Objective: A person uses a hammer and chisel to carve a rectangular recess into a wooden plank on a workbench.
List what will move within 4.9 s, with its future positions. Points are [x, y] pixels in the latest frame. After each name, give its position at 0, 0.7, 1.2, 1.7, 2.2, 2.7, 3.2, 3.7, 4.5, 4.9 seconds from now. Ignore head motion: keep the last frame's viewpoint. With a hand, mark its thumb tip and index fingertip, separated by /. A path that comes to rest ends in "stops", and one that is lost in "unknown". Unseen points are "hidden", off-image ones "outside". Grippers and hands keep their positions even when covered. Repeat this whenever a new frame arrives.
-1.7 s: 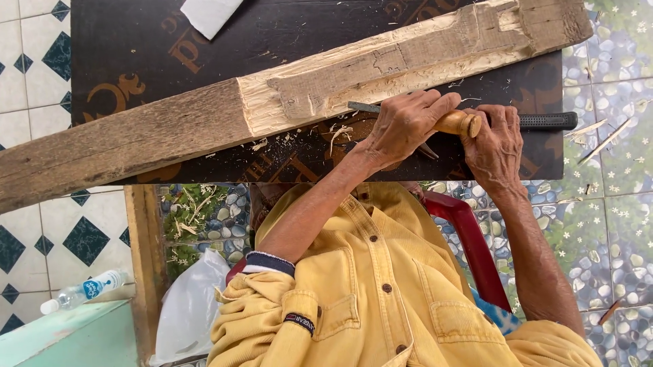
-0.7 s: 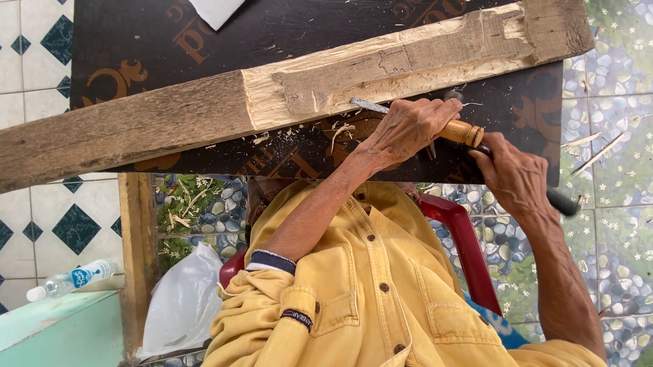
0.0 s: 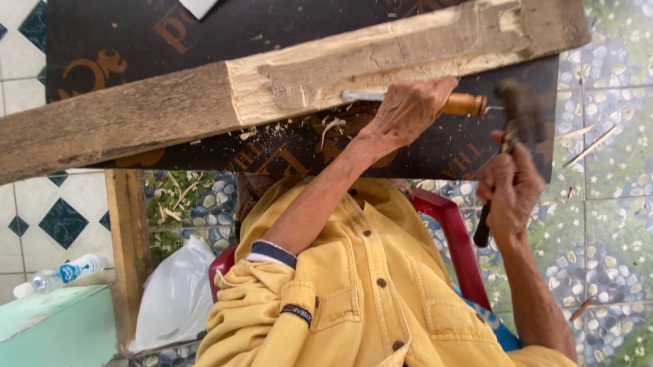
wooden-handled chisel: [415, 101] [414, 93] [412, 92] [410, 90] [412, 90] [405, 90] [403, 91] [405, 85] [399, 89] [397, 92]
claw hammer with black grip: [506, 153] [541, 140] [510, 143] [499, 140] [512, 136] [486, 143] [505, 138] [502, 132] [475, 141] [476, 146]
left hand: [447, 91]/[444, 93] [447, 79]/[446, 70] [445, 75]/[441, 73] [437, 69]/[437, 73] [449, 94]/[440, 94] [442, 77]/[433, 69] [442, 81]/[434, 77] [438, 65]/[432, 65] [431, 70]/[428, 68] [436, 71]/[429, 69]
right hand: [502, 158]/[495, 139] [542, 137]/[535, 118] [508, 134]/[507, 113] [496, 133]/[489, 117] [494, 134]/[486, 118] [482, 133]/[474, 118] [500, 126]/[494, 110] [502, 124]/[494, 108] [471, 133]/[463, 120] [475, 131]/[470, 126]

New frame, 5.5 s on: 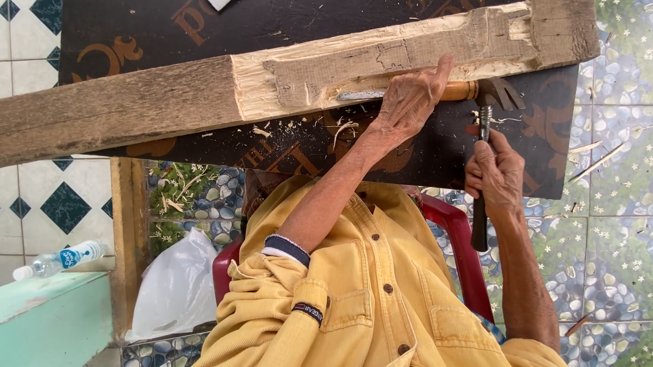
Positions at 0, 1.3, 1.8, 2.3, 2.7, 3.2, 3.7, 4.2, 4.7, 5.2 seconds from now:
wooden-handled chisel: [410, 93] [404, 92] [396, 89] [195, 73] [195, 71] stops
claw hammer with black grip: [483, 153] [482, 154] [492, 144] [496, 139] stops
left hand: [457, 99]/[450, 55] [447, 89]/[441, 46] [438, 65]/[435, 61] [214, 41]/[209, 43] [213, 43]/[210, 41] [225, 42]/[211, 39] [216, 37]/[208, 36] [219, 40]/[209, 35] stops
right hand: [479, 143]/[469, 132] [477, 144]/[464, 136] [483, 144]/[486, 131] [472, 136]/[476, 120] [353, 86]/[356, 85] [325, 84]/[331, 88] [344, 118]/[344, 118] [353, 106]/[353, 114] [348, 110]/[344, 115] [373, 107]/[360, 102]

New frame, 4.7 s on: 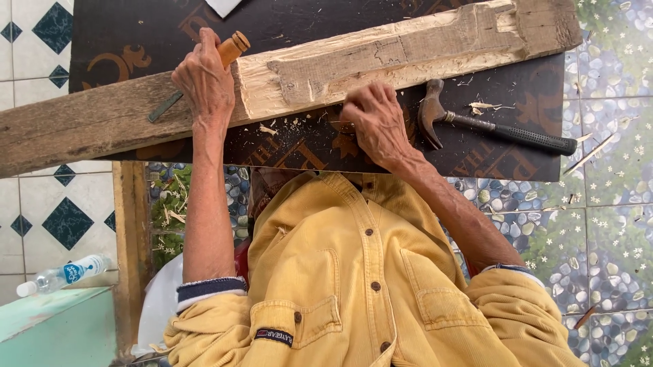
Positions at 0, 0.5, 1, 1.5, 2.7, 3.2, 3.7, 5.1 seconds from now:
wooden-handled chisel: [200, 76] [199, 76] [199, 77] [200, 77] [213, 81] [303, 38] [323, 41] [318, 51]
left hand: [224, 52]/[214, 47] [223, 50]/[214, 47] [225, 51]/[214, 48] [223, 48]/[215, 49] [242, 55]/[237, 54] [314, 13]/[315, 22] [308, 23]/[334, 12] [337, 30]/[311, 17]
right hand: [349, 108]/[346, 114] [373, 104]/[361, 100] [385, 115]/[377, 109] [462, 128]/[469, 110] [466, 125]/[471, 111] stops

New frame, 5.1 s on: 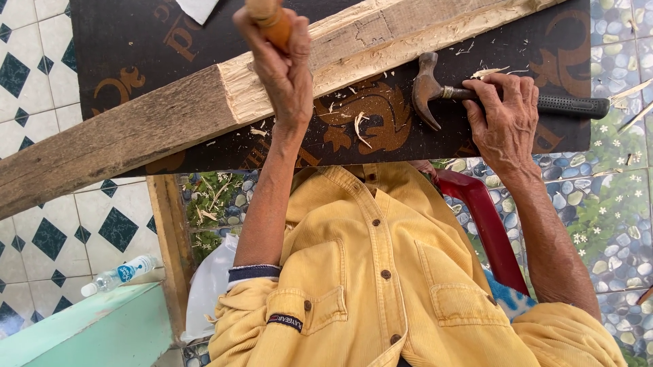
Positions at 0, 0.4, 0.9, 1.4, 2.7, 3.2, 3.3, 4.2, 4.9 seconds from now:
wooden-handled chisel: [283, 49] [290, 41] [303, 47] [286, 53] [318, 41] [319, 39] [305, 38] [245, 57] [273, 48]
claw hammer with black grip: [503, 100] [491, 118] [469, 80] [436, 110] [443, 43] [447, 23] outside [472, 128] [469, 129]
left hand: [298, 24]/[268, 14] [316, 18]/outside [327, 19]/[331, 13] [312, 27]/[320, 23] [338, 27]/[333, 46] [331, 19]/[334, 11] [329, 25]/[333, 14] [261, 34]/[262, 14] [295, 27]/[297, 9]
right hand: [466, 98]/[469, 82] [460, 112]/[468, 104] [451, 85]/[460, 72] [420, 112]/[424, 96] [402, 39]/[391, 21] [413, 2]/outside outside [439, 114]/[448, 106] [434, 116]/[445, 105]

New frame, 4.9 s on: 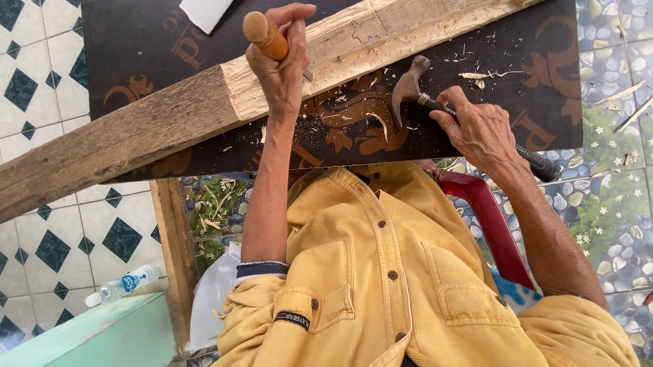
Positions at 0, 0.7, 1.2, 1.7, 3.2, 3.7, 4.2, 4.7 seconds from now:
wooden-handled chisel: [281, 51] [306, 45] [310, 43] [298, 41] [278, 47] [283, 54] [274, 56] [260, 47]
claw hammer with black grip: [469, 125] [461, 11] [407, 37] [408, 42] [466, 115] [470, 117] [476, 127] [476, 128]
left hand: [301, 31]/[303, 14] [325, 26]/[329, 29] [330, 19]/[333, 9] [319, 23]/[320, 31] [293, 37]/[292, 28] [299, 44]/[298, 37] [290, 35]/[286, 25] [245, 45]/[246, 20]
right hand: [434, 114]/[445, 103] outside [419, 7]/[396, 6] [386, 38]/[398, 42] [424, 107]/[445, 99] [428, 110]/[445, 104] [436, 124]/[448, 108] [434, 125]/[446, 109]

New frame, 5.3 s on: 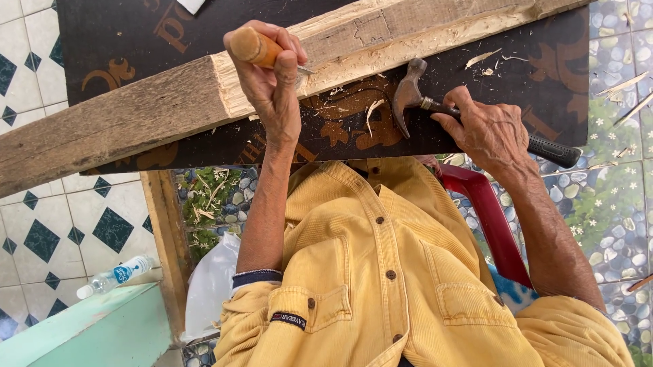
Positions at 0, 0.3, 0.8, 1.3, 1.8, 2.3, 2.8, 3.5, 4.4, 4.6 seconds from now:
wooden-handled chisel: [276, 57] [284, 54] [271, 39] [277, 41] [278, 27] [301, 31] [293, 37] [297, 42] [293, 38] [289, 31]
left hand: [287, 55]/[271, 40] [297, 58]/[279, 30] [232, 25]/[254, 8] [250, 24]/[263, 1] [289, 19]/outside [315, 13]/[310, 12] [311, 23]/[306, 30] [315, 25]/[310, 30] [310, 25]/[307, 30] [308, 19]/[305, 19]

